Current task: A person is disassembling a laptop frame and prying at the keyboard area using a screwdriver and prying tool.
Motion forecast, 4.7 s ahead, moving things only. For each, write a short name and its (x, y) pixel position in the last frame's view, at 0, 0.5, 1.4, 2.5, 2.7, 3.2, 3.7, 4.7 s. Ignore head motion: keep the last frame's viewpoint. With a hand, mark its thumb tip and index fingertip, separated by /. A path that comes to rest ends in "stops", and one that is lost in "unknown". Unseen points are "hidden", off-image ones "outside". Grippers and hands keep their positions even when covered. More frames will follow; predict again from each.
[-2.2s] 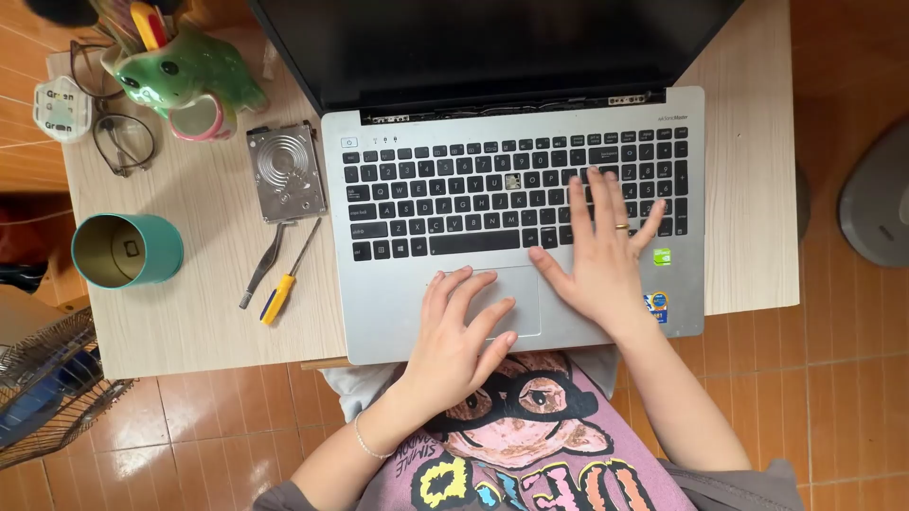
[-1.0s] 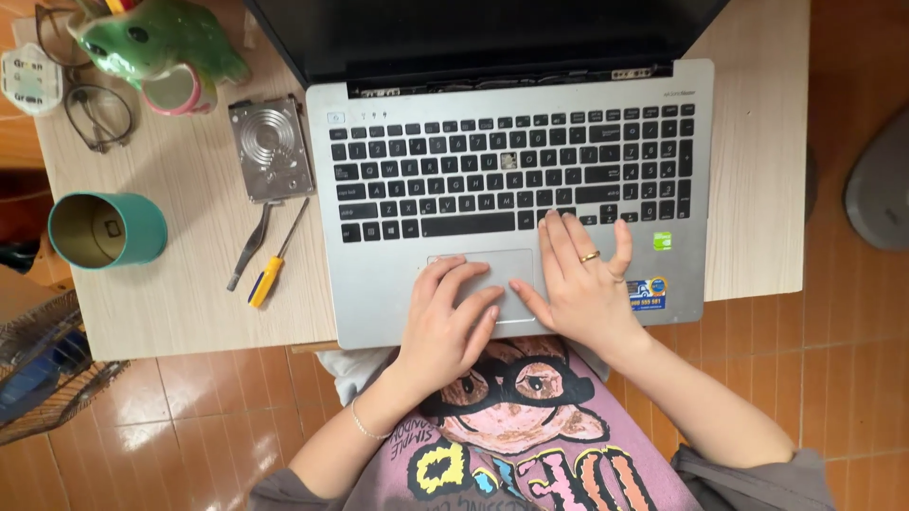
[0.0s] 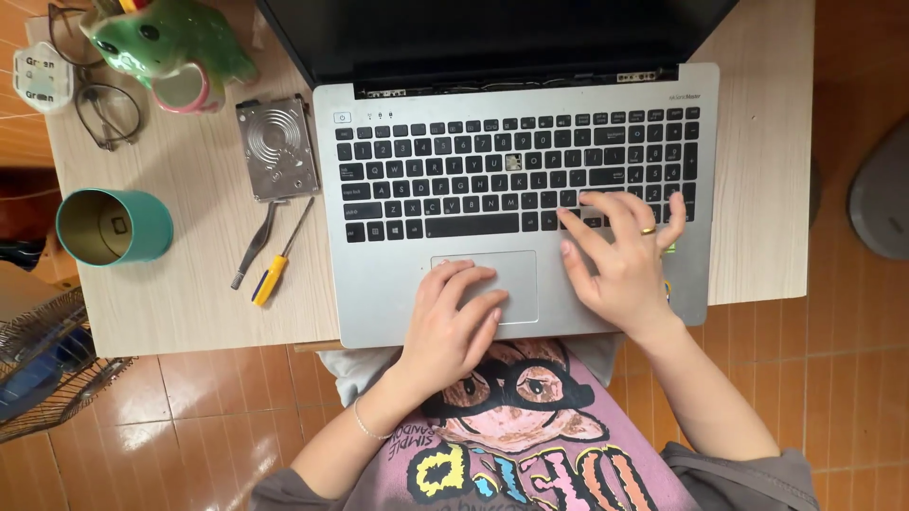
left hand: (495, 315)/(500, 295) (495, 317)/(501, 298) (495, 317)/(501, 298) (497, 319)/(503, 300) (498, 319)/(503, 300) (499, 319)/(506, 300) (500, 323)/(507, 302) (358, 315)/(316, 258)
right hand: (564, 245)/(561, 217) (533, 264)/(559, 214) (545, 259)/(553, 227) (596, 272)/(620, 225) (584, 281)/(615, 231) (552, 292)/(594, 225) (565, 296)/(630, 222) (777, 237)/(713, 176)

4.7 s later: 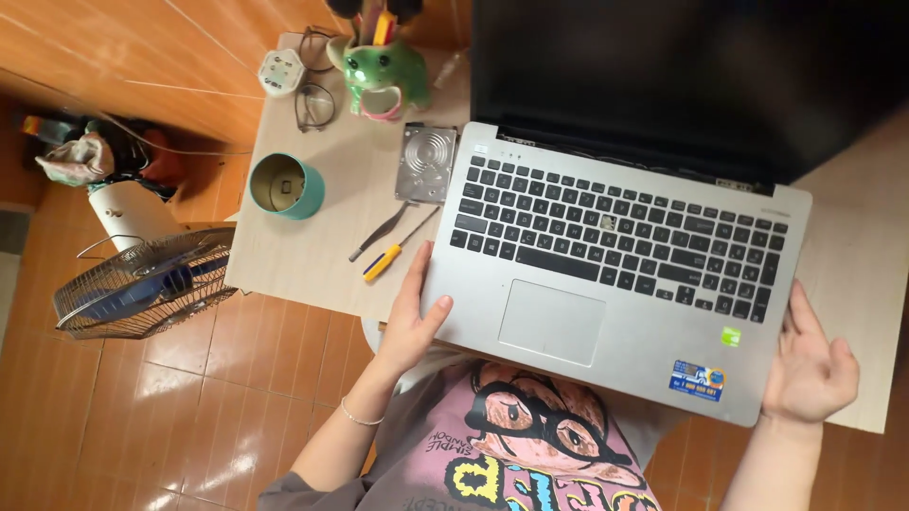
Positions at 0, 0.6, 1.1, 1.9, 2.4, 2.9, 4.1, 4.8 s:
silver laptop: (611, 200) (591, 193) (580, 190) (550, 189) (551, 189) (548, 191) (587, 180) (587, 180)
yellow-handled screwdriver: (396, 248) (391, 248) (358, 227) (353, 228) (350, 229) (355, 229) (620, 283) (636, 276)
left hand: (449, 297)/(426, 244) (391, 262)/(387, 236) (360, 239)/(365, 224) (377, 238)/(364, 221) (372, 237)/(358, 222) (377, 241)/(361, 205) (589, 313)/(630, 277) (612, 300)/(653, 264)
right hand: (843, 342)/(785, 280) (809, 339)/(757, 278) (777, 338)/(743, 275) (711, 291)/(701, 282) (708, 290)/(705, 282) (700, 293)/(696, 286) (698, 282)/(700, 258) (686, 286)/(692, 247)

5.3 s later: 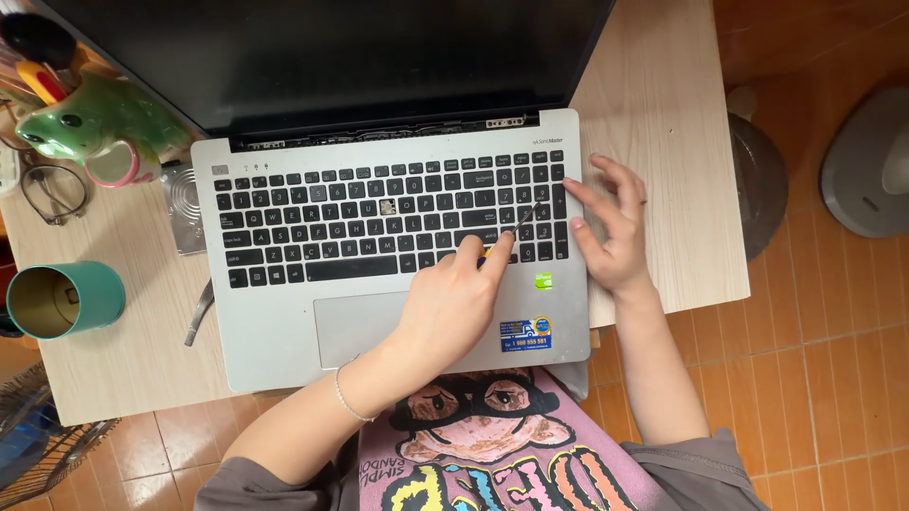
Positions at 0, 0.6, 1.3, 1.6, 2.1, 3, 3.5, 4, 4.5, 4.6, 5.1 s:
silver laptop: (385, 186) (385, 186) (385, 186) (385, 186) (385, 186) (385, 186) (385, 186) (400, 201) (425, 182) (430, 183) (415, 196)
yellow-handled screwdriver: (496, 246) (494, 245) (455, 256) (453, 266) (451, 268) (496, 317) (417, 323) (249, 344) (261, 341) (270, 340) (282, 349)
left hand: (479, 283)/(502, 232) (484, 283)/(501, 227) (451, 285)/(459, 244) (453, 287)/(459, 247) (451, 290)/(455, 254) (493, 341)/(500, 310) (409, 342)/(413, 309) (262, 349)/(241, 326) (268, 347)/(252, 323) (277, 349)/(260, 325) (289, 357)/(277, 335)
right hand: (573, 221)/(568, 186) (549, 245)/(549, 185) (519, 251)/(532, 193) (503, 240)/(521, 177) (497, 232)/(521, 167) (550, 280)/(558, 256) (513, 288)/(520, 249) (572, 249)/(622, 186) (631, 225)/(623, 187) (634, 223)/(623, 185) (572, 218)/(607, 166)

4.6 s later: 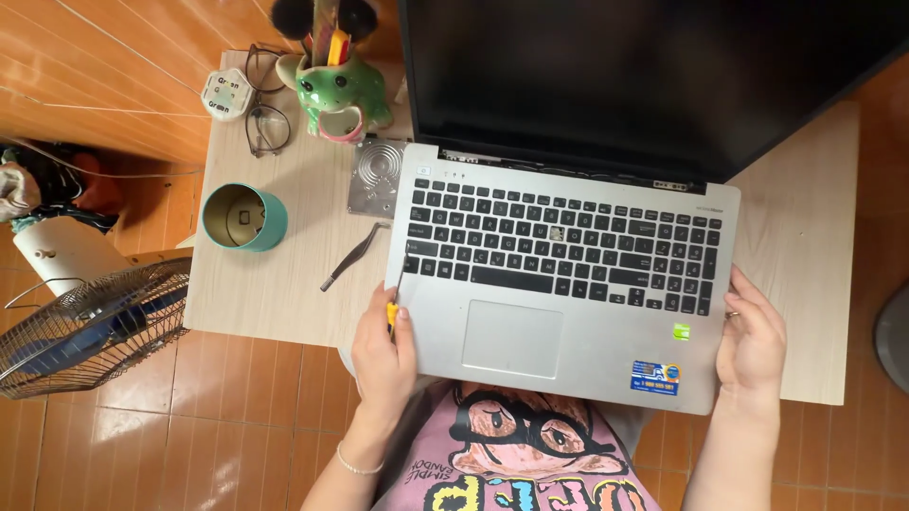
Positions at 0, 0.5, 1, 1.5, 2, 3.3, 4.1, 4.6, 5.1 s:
yellow-handled screwdriver: (393, 301) (400, 312) (408, 308) (481, 277) (519, 238) (537, 248) (529, 247) (525, 246) (548, 224)
left hand: (399, 310)/(387, 285) (406, 320)/(398, 299) (414, 318)/(406, 297) (480, 290)/(476, 257) (501, 269)/(523, 229) (525, 285)/(536, 235) (514, 286)/(526, 239) (510, 286)/(527, 235) (543, 245)/(541, 235)
right hand: (734, 297)/(725, 264) (689, 276)/(734, 241) (546, 238)/(555, 203) (574, 219)/(561, 200) (579, 216)/(565, 200) (562, 213)/(558, 197) (567, 205)/(562, 194) (566, 209)/(556, 196) (561, 212)/(556, 197)

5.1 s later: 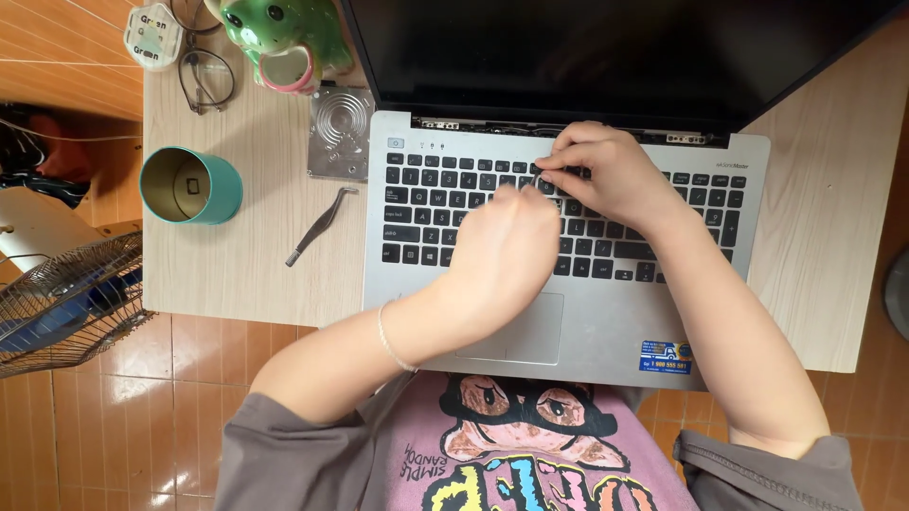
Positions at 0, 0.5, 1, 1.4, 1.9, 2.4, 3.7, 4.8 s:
yellow-handled screwdriver: (528, 196) (494, 224) (457, 265) (456, 285) (457, 290) (458, 285) (454, 290) (362, 290)
left hand: (523, 221)/(521, 208) (481, 262)/(497, 210) (449, 298)/(457, 262) (452, 307)/(460, 279) (452, 308)/(461, 282) (454, 305)/(462, 281) (452, 307)/(459, 281) (371, 297)/(368, 277)
right hand: (545, 181)/(539, 164) (544, 172)/(541, 161) (543, 176)/(545, 170) (534, 189)/(537, 165) (538, 174)/(539, 161) (586, 272)/(583, 269) (652, 243)/(651, 225) (721, 270)/(732, 241)

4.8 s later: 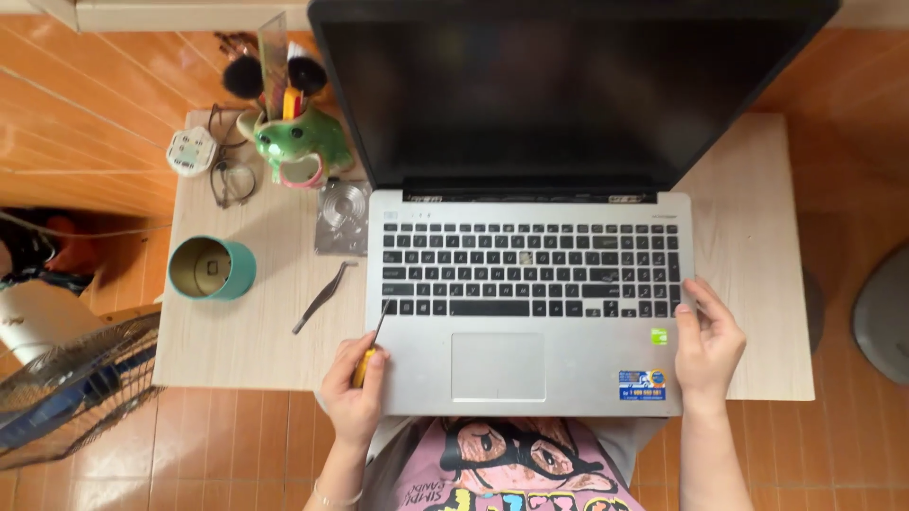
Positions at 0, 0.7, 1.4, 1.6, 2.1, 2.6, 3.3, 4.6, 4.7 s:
yellow-handled screwdriver: (371, 349) (417, 277) (408, 279) (419, 275) (445, 272) (446, 270) (503, 257) (525, 255) (522, 257)
left hand: (379, 355)/(376, 336) (416, 297)/(417, 278) (402, 301)/(406, 280) (416, 296)/(418, 275) (442, 293)/(446, 270) (438, 293)/(443, 272) (498, 275)/(505, 253) (513, 286)/(518, 253) (510, 286)/(517, 249)
right hand: (682, 308)/(686, 283) (491, 272)/(482, 238) (466, 277)/(469, 232) (493, 273)/(482, 241) (559, 258)/(556, 232) (601, 246)/(590, 222) (556, 232)/(542, 221) stops

